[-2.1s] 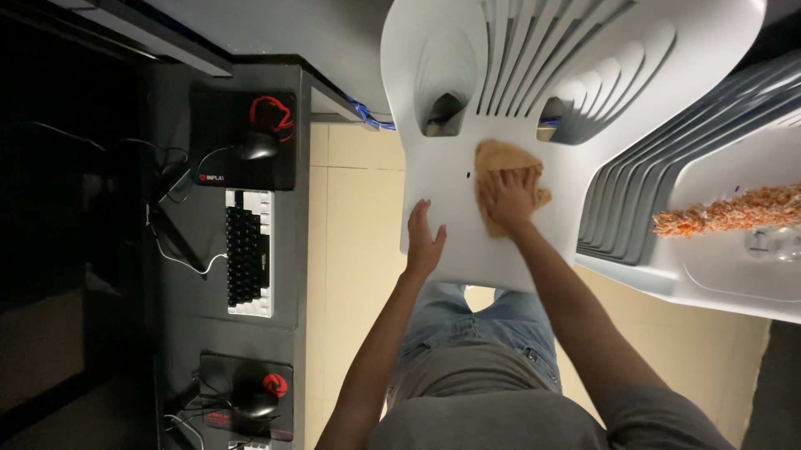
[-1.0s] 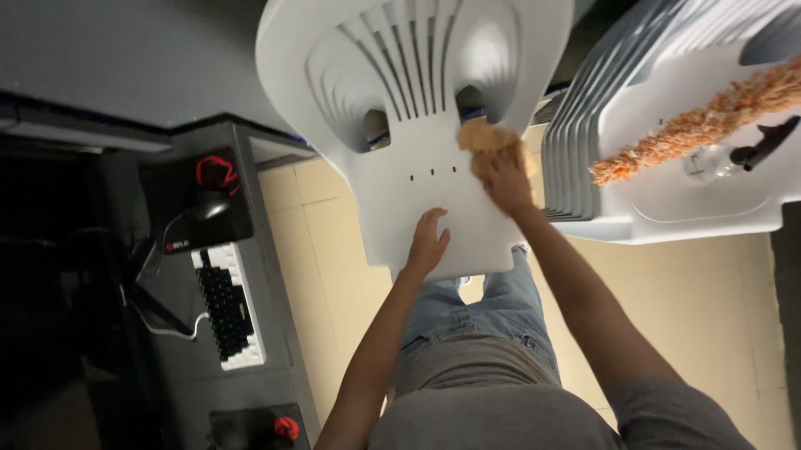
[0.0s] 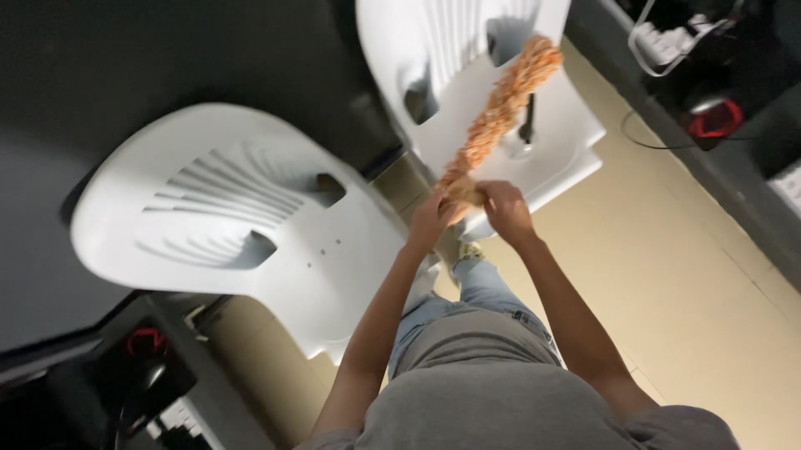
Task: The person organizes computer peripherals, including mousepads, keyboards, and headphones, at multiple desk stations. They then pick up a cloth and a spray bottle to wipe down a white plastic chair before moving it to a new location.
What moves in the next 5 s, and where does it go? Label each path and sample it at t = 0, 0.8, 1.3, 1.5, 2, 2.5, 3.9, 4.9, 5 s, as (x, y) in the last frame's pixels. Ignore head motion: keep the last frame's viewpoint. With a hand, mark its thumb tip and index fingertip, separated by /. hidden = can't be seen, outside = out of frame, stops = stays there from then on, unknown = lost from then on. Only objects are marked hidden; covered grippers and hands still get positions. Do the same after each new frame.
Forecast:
tan cleaning cloth: (463, 194) (515, 185) stops
white plastic chair: (302, 230) (302, 230) (300, 238) (302, 239) (308, 238) (305, 237) (301, 256) (362, 349) (370, 366)
left hand: (455, 207)/(447, 199) (419, 225)/(412, 212) (287, 301)/(272, 294) (279, 316)/(253, 313) (285, 312)/(277, 319) (285, 313)/(277, 320) (287, 361)/(273, 361) outside outside
right hand: (485, 200)/(479, 187) (426, 227)/(416, 216) (368, 243)/(379, 214) (360, 244)/(378, 230) (368, 240)/(397, 230) (367, 240)/(397, 227) (390, 270)/(409, 260) (471, 352)/(477, 339) (481, 372)/(486, 354)

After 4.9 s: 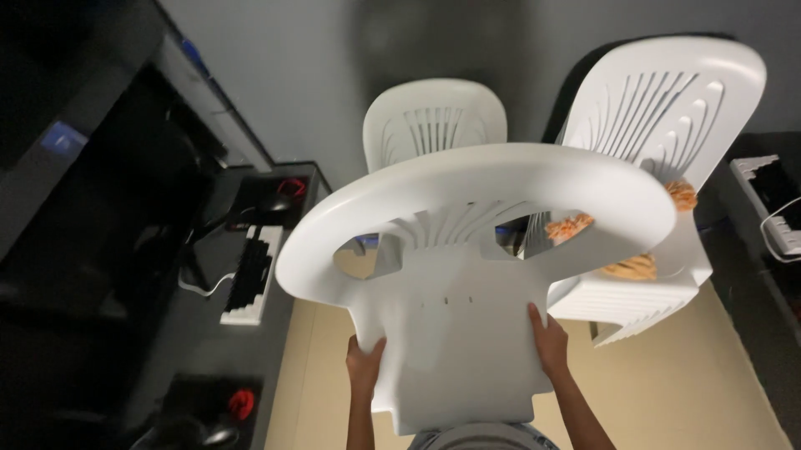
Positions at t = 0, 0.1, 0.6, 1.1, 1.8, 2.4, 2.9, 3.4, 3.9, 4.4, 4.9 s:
white plastic chair: (443, 267) (441, 282) (417, 374) outside outside outside hidden hidden hidden hidden hidden
left hand: (384, 339)/(365, 333) (379, 354)/(360, 346) outside outside outside outside unknown
right hand: (532, 306)/(532, 322) (532, 323)/(533, 335) (521, 418)/(527, 420) outside/(515, 442) outside outside outside unknown

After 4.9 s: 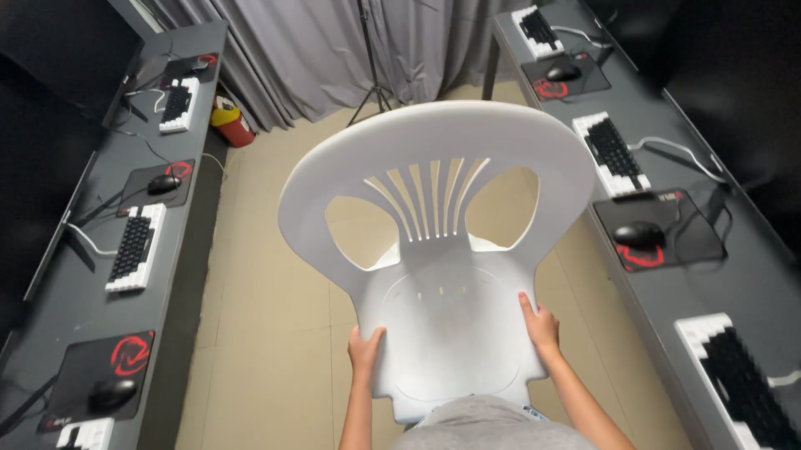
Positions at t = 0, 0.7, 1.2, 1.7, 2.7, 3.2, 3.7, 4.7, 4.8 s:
white plastic chair: (437, 262) (434, 138) (456, 88) (460, 71) (451, 68) (428, 37) (437, 45) (457, 73) (456, 77)
left hand: (383, 327)/(370, 325) (384, 175)/(374, 179) (399, 93)/(397, 99) (401, 71)/(402, 91) (411, 11)/(412, 13) (412, 28)/(410, 26) (413, 42)/(410, 44) (440, 82)/(441, 89) (443, 77)/(445, 85)
right hand: (520, 295)/(533, 307) (494, 164)/(501, 181) (505, 115)/(520, 125) (512, 87)/(514, 105) (497, 112)/(497, 131) (474, 38)/(478, 38) (467, 31)/(468, 40) (450, 71)/(448, 82) (447, 92)/(443, 105)

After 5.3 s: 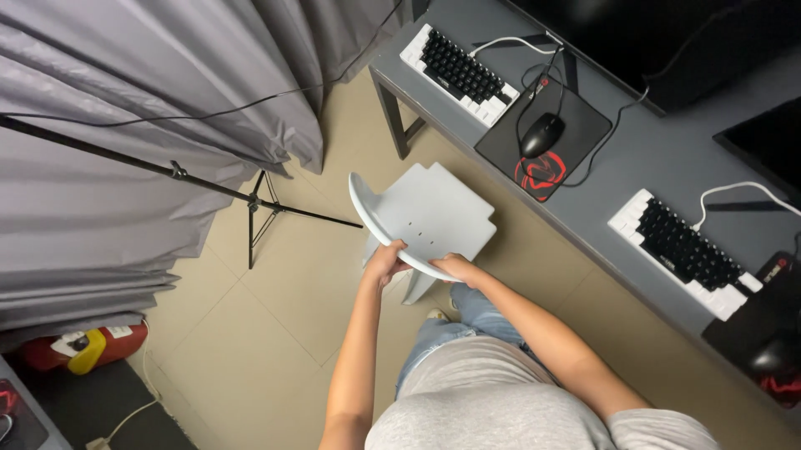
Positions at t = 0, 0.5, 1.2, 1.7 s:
white plastic chair: (411, 238) (429, 186) (433, 151) (435, 138)
left hand: (404, 243)/(403, 243) (424, 194)/(425, 196) (430, 175)/(431, 174) (436, 160)/(440, 161)
right hand: (429, 260)/(436, 277) (449, 214)/(455, 229) (446, 191)/(445, 171) (453, 172)/(452, 160)

